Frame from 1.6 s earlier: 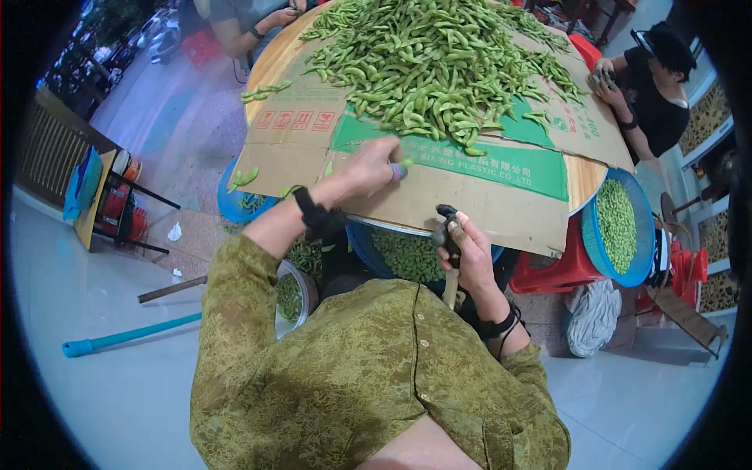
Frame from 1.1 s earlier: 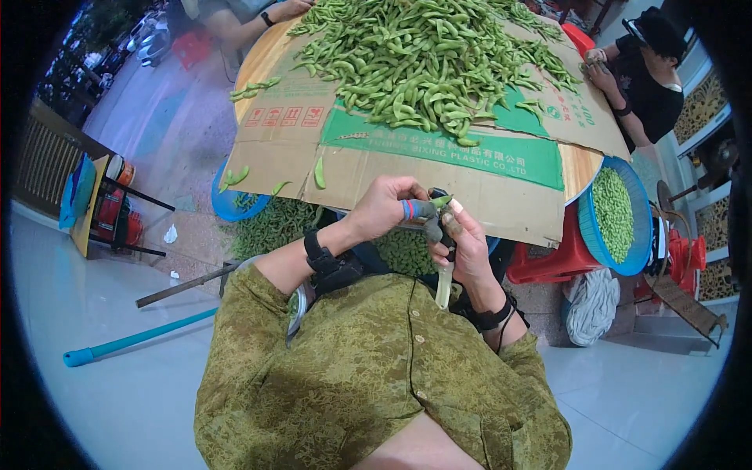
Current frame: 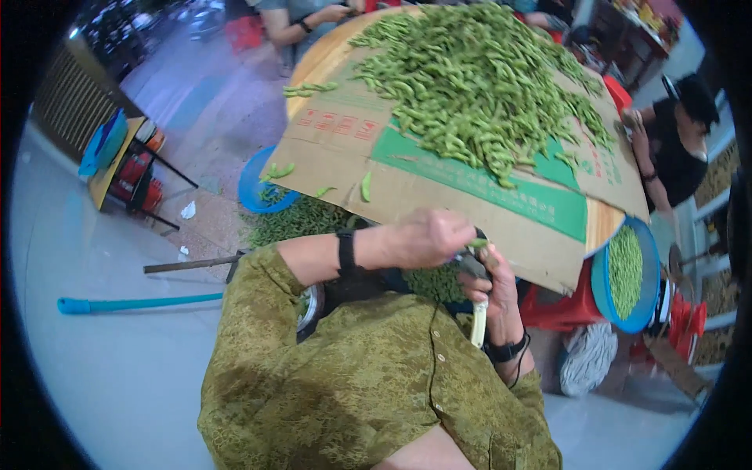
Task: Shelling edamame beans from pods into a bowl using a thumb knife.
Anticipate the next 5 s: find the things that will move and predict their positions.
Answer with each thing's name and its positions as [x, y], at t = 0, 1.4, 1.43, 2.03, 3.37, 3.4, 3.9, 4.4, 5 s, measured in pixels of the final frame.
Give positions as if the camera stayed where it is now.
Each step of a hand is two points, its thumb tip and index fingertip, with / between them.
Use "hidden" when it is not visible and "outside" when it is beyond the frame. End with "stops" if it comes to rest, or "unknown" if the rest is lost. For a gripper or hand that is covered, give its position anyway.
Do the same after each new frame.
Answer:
left hand: [458, 245]/[465, 234] [484, 237]/[487, 237] [483, 237]/[487, 237] [466, 259]/[478, 252] [445, 143]/[442, 135] [445, 145]/[442, 136] [462, 238]/[471, 234] [461, 240]/[467, 241] [453, 249]/[474, 233]
right hand: [489, 246]/[483, 251] [485, 258]/[480, 251] [486, 258]/[482, 247] [489, 267]/[488, 250] [485, 259]/[479, 241] [486, 258]/[481, 239] [490, 253]/[480, 233] [486, 257]/[474, 240] [490, 251]/[478, 231]

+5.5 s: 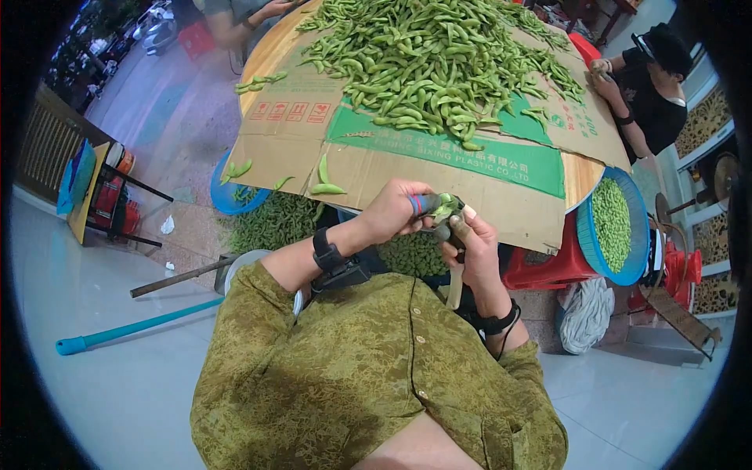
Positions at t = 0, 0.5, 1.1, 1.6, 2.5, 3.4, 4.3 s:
black thumb knife with pale handle: [458, 254] [456, 228] [453, 237] [458, 256] [453, 247] [446, 248] [444, 254]
green edamame pod: [443, 209] [442, 222] [442, 220] [383, 190] hidden hidden hidden
left hand: [433, 205]/[441, 213] [426, 235]/[438, 224] [426, 227]/[431, 215] [373, 191]/[379, 181] [379, 126]/[383, 116] [373, 134]/[373, 127] [424, 219]/[423, 203]
right hand: [455, 219]/[446, 206] [451, 225]/[459, 212] [438, 237]/[444, 229] [453, 236]/[448, 224] [439, 244]/[437, 229] [449, 218]/[437, 202] [443, 226]/[432, 210]

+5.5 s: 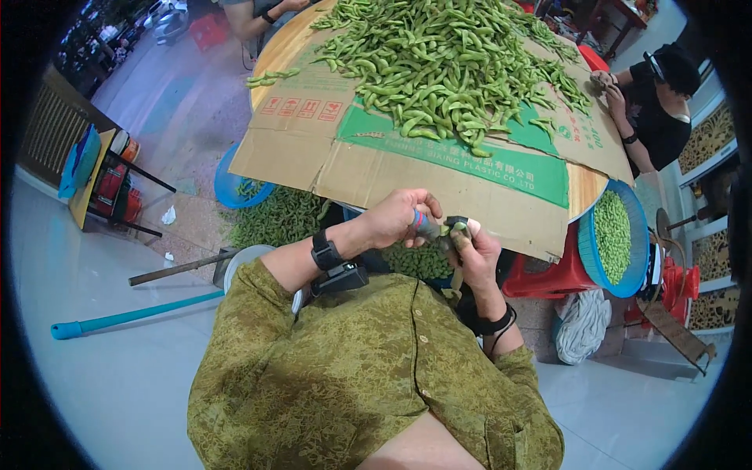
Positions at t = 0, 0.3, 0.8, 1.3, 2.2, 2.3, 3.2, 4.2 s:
black thumb knife with pale handle: [457, 255] [456, 244] [443, 240] [459, 250] [454, 256] [455, 256] [456, 257] [469, 222]
green edamame pod: [444, 229] [421, 249] hidden hidden hidden hidden hidden hidden
green edamame pod: hidden hidden hidden [421, 152] [452, 215] [450, 216] [449, 207] [440, 224]
left hand: [433, 221]/[438, 214] [411, 249]/[420, 243] [390, 150]/[398, 148] [419, 153]/[418, 150] [441, 214]/[443, 210] [438, 213]/[441, 211] [440, 209]/[441, 210] [425, 230]/[432, 224]
right hand: [450, 236]/[446, 224] [446, 237]/[447, 226] [437, 245]/[437, 232] [461, 224]/[454, 204] [454, 231]/[447, 209] [454, 229]/[445, 209] [459, 220]/[450, 206] [464, 225]/[467, 210]

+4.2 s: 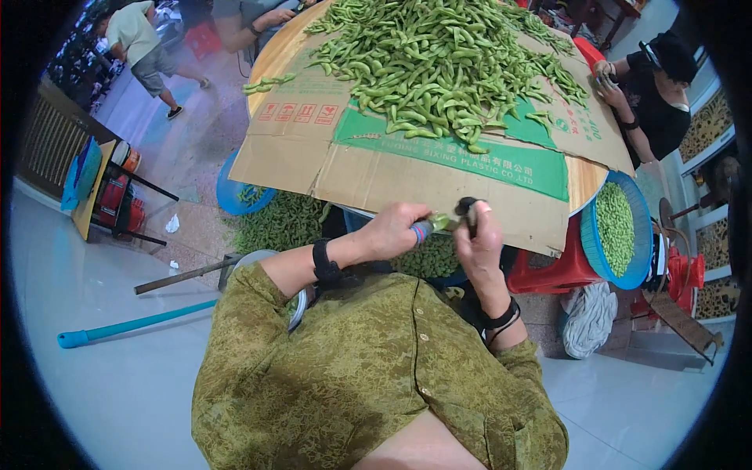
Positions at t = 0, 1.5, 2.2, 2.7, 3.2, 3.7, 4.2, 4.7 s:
black thumb knife with pale handle: [469, 220] [458, 250] [456, 252] [459, 255] [459, 255] [462, 265] [467, 255] [464, 250]
left hand: [425, 229]/[432, 222] [415, 143]/[418, 134] [444, 208]/[450, 208] [447, 210]/[454, 209] [444, 218]/[451, 212] [441, 226]/[444, 211] [454, 220]/[454, 205] [456, 219]/[458, 207]
right hand: [464, 222]/[467, 207] [460, 218]/[450, 211] [458, 224]/[451, 198] [461, 225]/[454, 199] [458, 231]/[451, 210] [464, 223]/[449, 213] [480, 212]/[468, 218] [469, 216]/[462, 211]

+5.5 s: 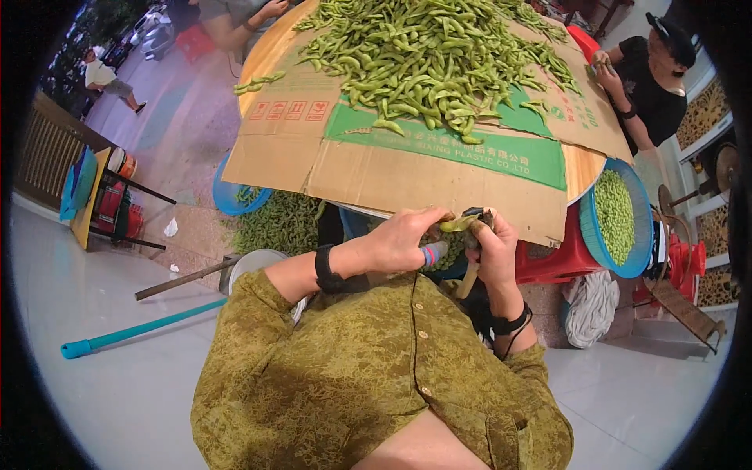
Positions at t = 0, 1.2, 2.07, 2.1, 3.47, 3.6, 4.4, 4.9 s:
black thumb knife with pale handle: [475, 253] [451, 242] [455, 252] [455, 252] [460, 225] [463, 231] [452, 228] [440, 237]
green edamame pod: [389, 126] [440, 201] [445, 213] [444, 214] [440, 219] [440, 223] hidden hidden
left hand: [439, 242]/[452, 222] [428, 205]/[431, 197] [434, 213]/[438, 208] [434, 213]/[437, 208] [431, 227]/[438, 221] [432, 228]/[439, 227] [425, 238]/[434, 231] [347, 227]/[342, 221]
right hand: [474, 221]/[469, 221] [458, 209]/[443, 204] [456, 225]/[443, 208] [456, 225]/[441, 209] [451, 223]/[454, 208] [449, 228]/[452, 211] [446, 233]/[448, 215] [440, 247]/[441, 230]

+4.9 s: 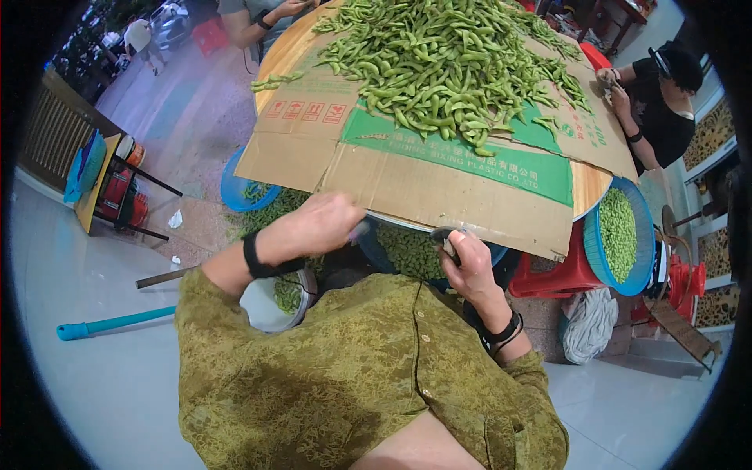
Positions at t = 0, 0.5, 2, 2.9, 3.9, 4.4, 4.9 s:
black thumb knife with pale handle: [447, 244] [453, 244] [472, 235] [465, 244] [445, 241] [465, 254] [457, 259]
green edamame pod: hidden hidden [472, 178] [466, 206] [427, 230] [444, 225] [450, 222]
green edamame pod: hidden hidden hidden hidden [426, 164] [427, 209] [419, 209]
left hand: [356, 230]/[352, 223] [482, 132]/[483, 126] [461, 184]/[468, 173] [455, 207]/[459, 203] [435, 176]/[445, 184] [439, 231]/[443, 230] [435, 225]/[445, 222]
right hand: [446, 254]/[448, 238] [445, 252]/[451, 242] [482, 205]/[473, 201] [468, 221]/[464, 196] [436, 243]/[437, 242] [456, 229]/[456, 227] [461, 235]/[447, 213]

